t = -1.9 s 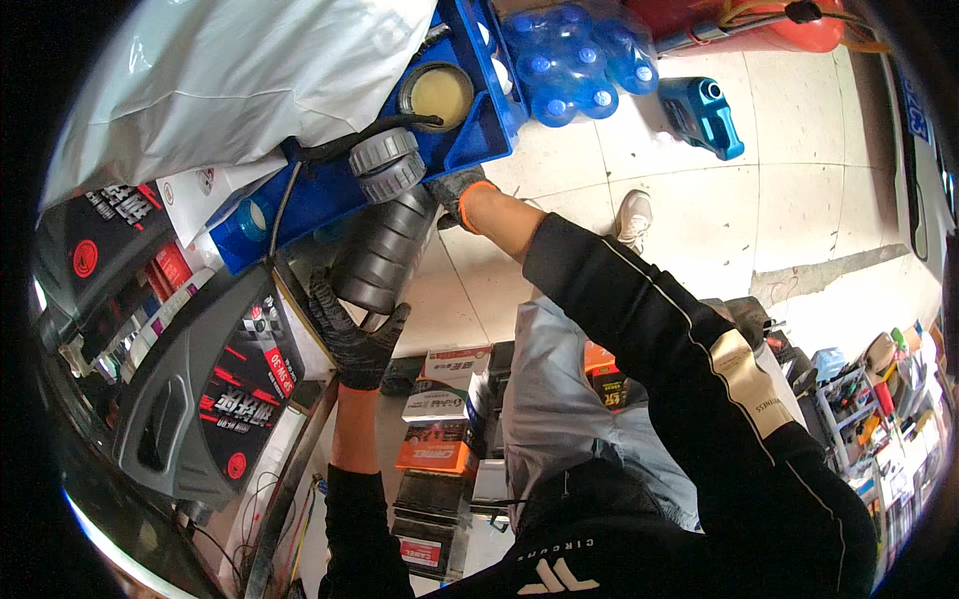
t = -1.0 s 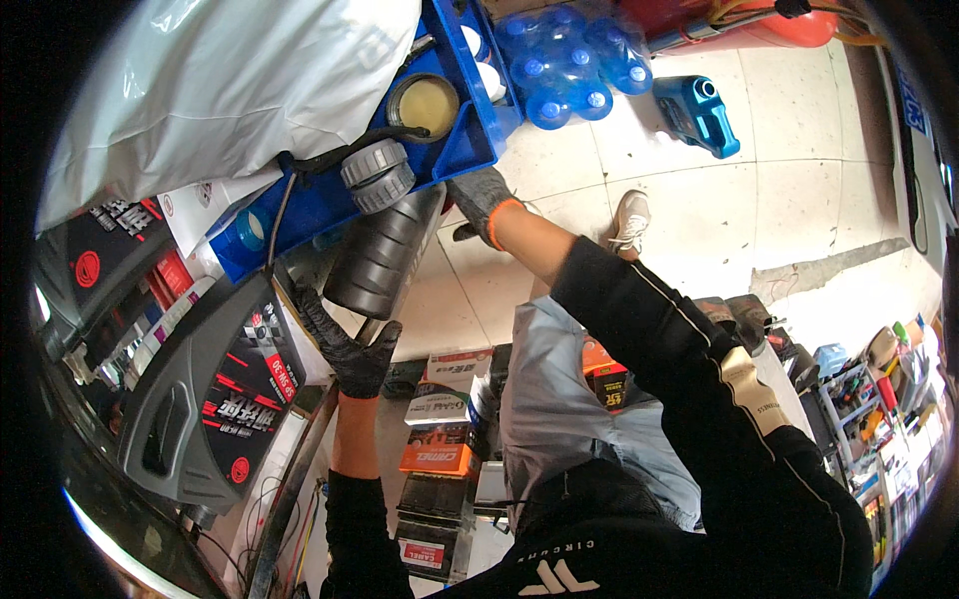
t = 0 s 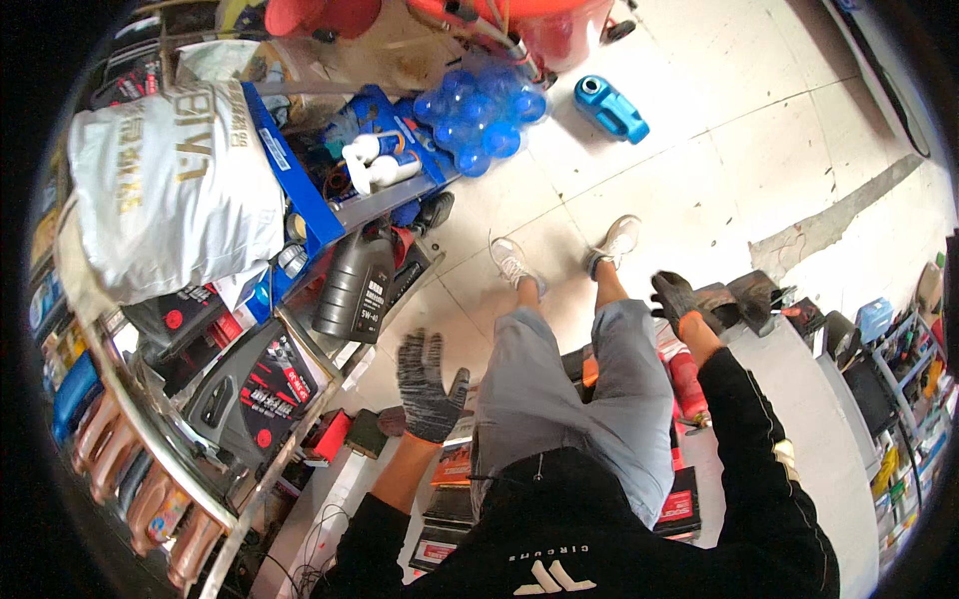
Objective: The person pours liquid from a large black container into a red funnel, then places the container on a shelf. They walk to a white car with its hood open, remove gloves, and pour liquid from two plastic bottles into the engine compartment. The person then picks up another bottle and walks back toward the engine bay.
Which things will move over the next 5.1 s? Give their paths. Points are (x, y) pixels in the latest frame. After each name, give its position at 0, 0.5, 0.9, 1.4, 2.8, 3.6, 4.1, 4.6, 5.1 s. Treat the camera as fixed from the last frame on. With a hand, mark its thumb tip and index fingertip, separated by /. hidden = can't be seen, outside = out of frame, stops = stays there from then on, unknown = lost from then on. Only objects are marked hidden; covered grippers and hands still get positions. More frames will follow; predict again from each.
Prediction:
left hand: (461, 375)/(434, 340) (472, 383)/(454, 358) (492, 353)/(474, 326) (549, 262)/(534, 246) outside unknown
right hand: (654, 277)/(653, 276) (787, 367)/(780, 366) (738, 403)/(737, 397) (838, 281)/(828, 276) (907, 126)/(900, 110) unknown

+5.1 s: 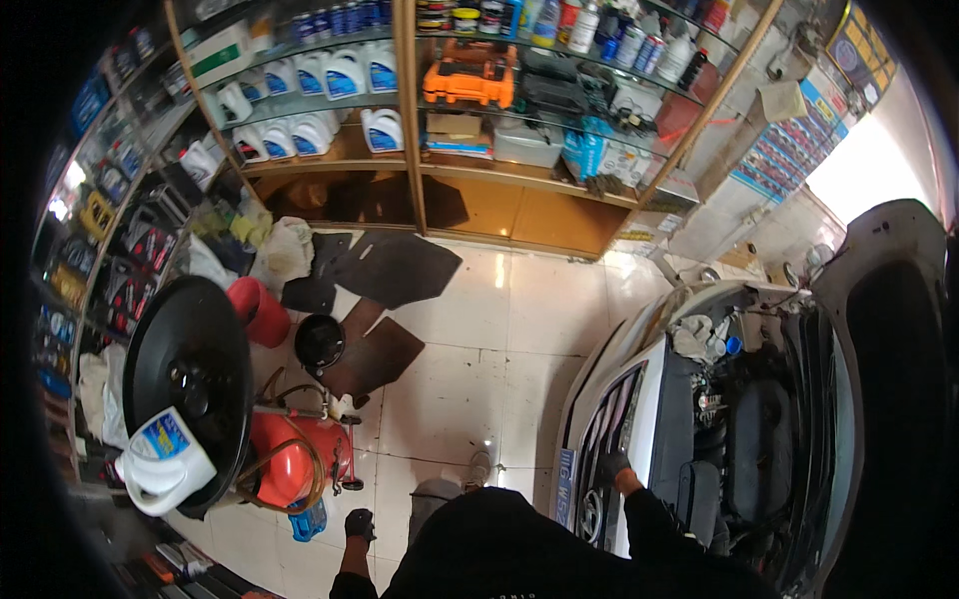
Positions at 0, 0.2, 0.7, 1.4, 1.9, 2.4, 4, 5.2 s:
left hand: (371, 516)/(369, 517) (376, 471)/(377, 469) (413, 345)/(412, 349) (575, 227)/(572, 230) (623, 229)/(619, 232) (663, 303)/(657, 295) outside/(533, 593) outside
right hand: (593, 480)/(601, 471) (593, 435)/(598, 427) (671, 337)/(683, 343) (674, 364)/(674, 378) (537, 356)/(539, 364) (502, 368)/(487, 377) (326, 536)/(322, 537) outside

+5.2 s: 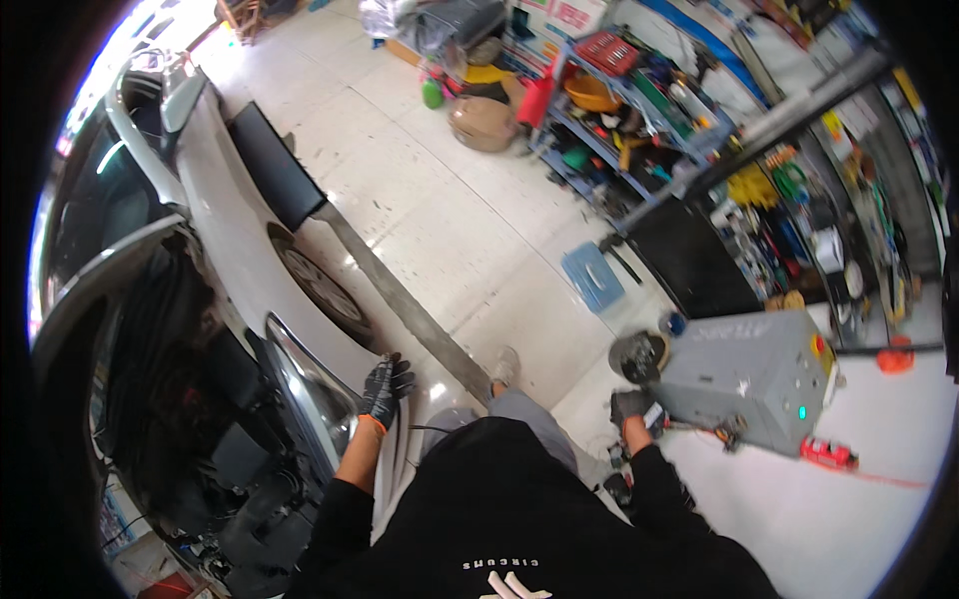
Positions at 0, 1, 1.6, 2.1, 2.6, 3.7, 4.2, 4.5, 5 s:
left hand: (389, 358)/(401, 356) (362, 272)/(366, 275) (369, 318)/(362, 306) (517, 350)/(517, 353) (501, 328)/(498, 331) (491, 328)/(487, 329) (508, 331)/(505, 330) (498, 328)/(498, 327) (488, 331)/(488, 329)
right hand: (605, 391)/(606, 392) (375, 208)/(372, 222) (298, 271)/(295, 276) (211, 283)/(204, 285) (302, 275)/(289, 280) (486, 315)/(483, 319) (484, 313)/(482, 314) (485, 326)/(488, 328) (495, 328)/(496, 325)

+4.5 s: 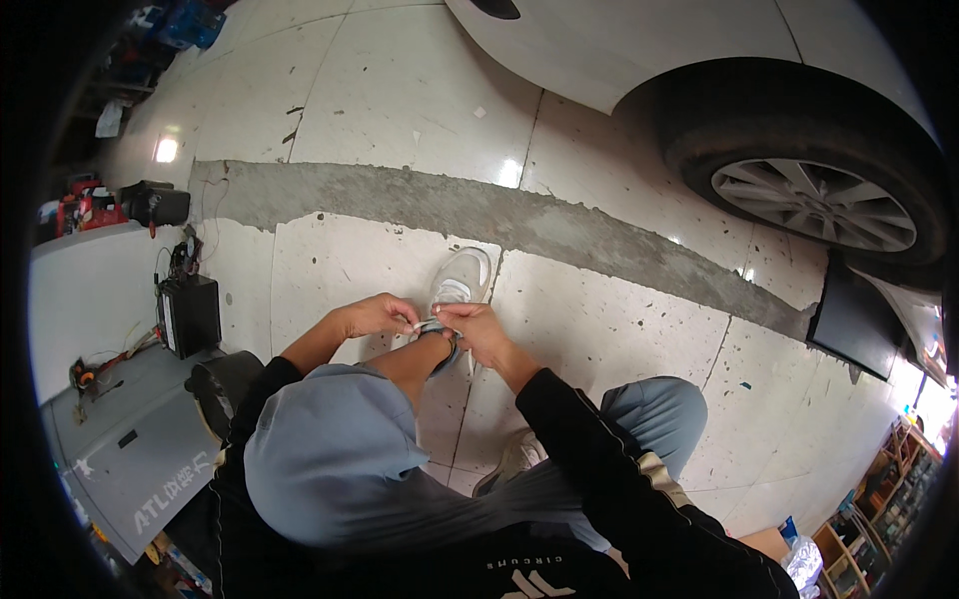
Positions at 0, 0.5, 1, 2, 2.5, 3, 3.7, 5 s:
left hand: (412, 329)/(417, 329) (433, 307)/(436, 310) (428, 315)/(427, 311) (432, 313)/(432, 308) (412, 318)/(421, 313) (395, 285)/(384, 288) (622, 333)/(607, 326) unknown
right hand: (442, 314)/(435, 313) (426, 318)/(431, 322) (426, 303)/(436, 315) (440, 315)/(438, 306) (454, 320)/(460, 318) (466, 315)/(469, 315) unknown

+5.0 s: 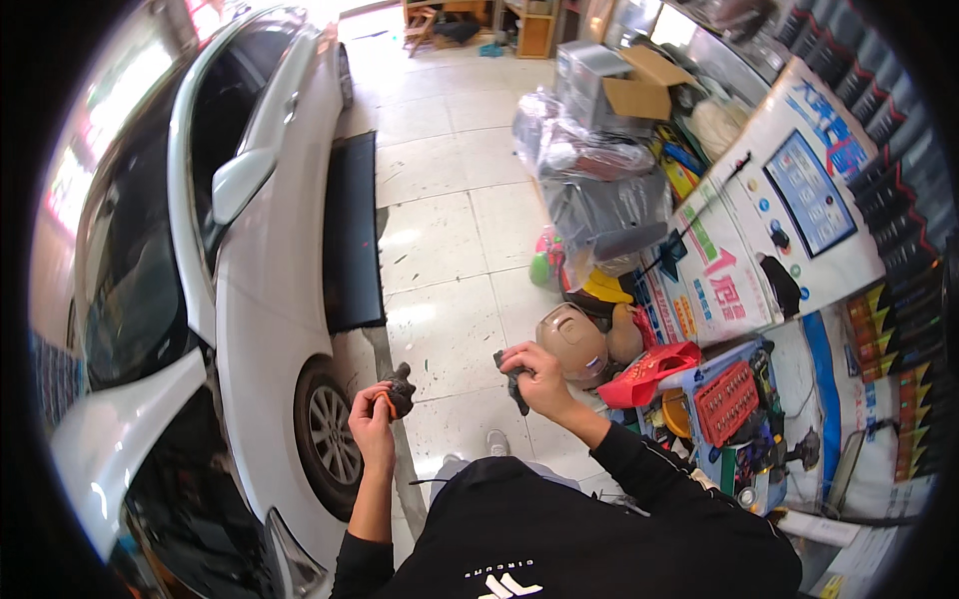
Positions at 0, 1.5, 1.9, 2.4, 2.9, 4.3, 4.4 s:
left hand: (382, 395)/(388, 392) (408, 58)/(404, 61) (415, 28)/(411, 28) (414, 16)/(410, 17) (385, 5)/(383, 8) (356, 0)/(356, 0) outside
right hand: (523, 370)/(508, 369) (409, 65)/(410, 67) (407, 23)/(403, 23) (413, 25)/(413, 26) (383, 10)/(379, 9) (357, 2)/(358, 4) (358, 1)/(359, 3)

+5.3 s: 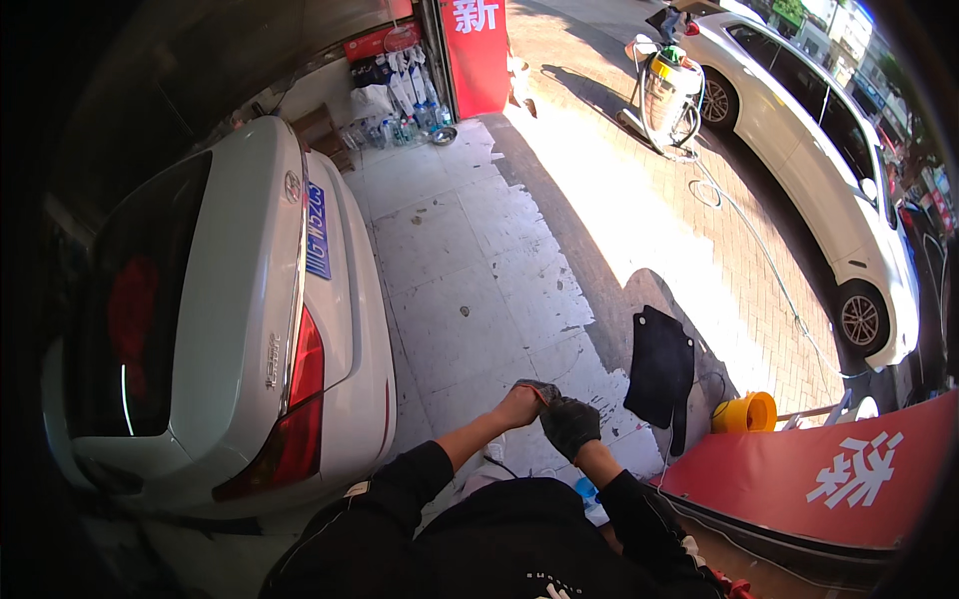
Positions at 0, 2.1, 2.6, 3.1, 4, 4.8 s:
clear plastic bottle with blue liquid: (586, 491) (595, 482) (538, 282) (437, 128) (389, 175) (463, 160)
left hand: (554, 406)/(560, 400) (441, 379)/(440, 380) (535, 282)/(545, 269) (440, 124)/(436, 113) (402, 169)/(393, 170) (476, 141)/(470, 146)
right hand: (542, 409)/(549, 416) (585, 483)/(598, 493) (540, 302)/(554, 299) (441, 124)/(439, 122) (449, 107)/(451, 105) (448, 105)/(450, 103)

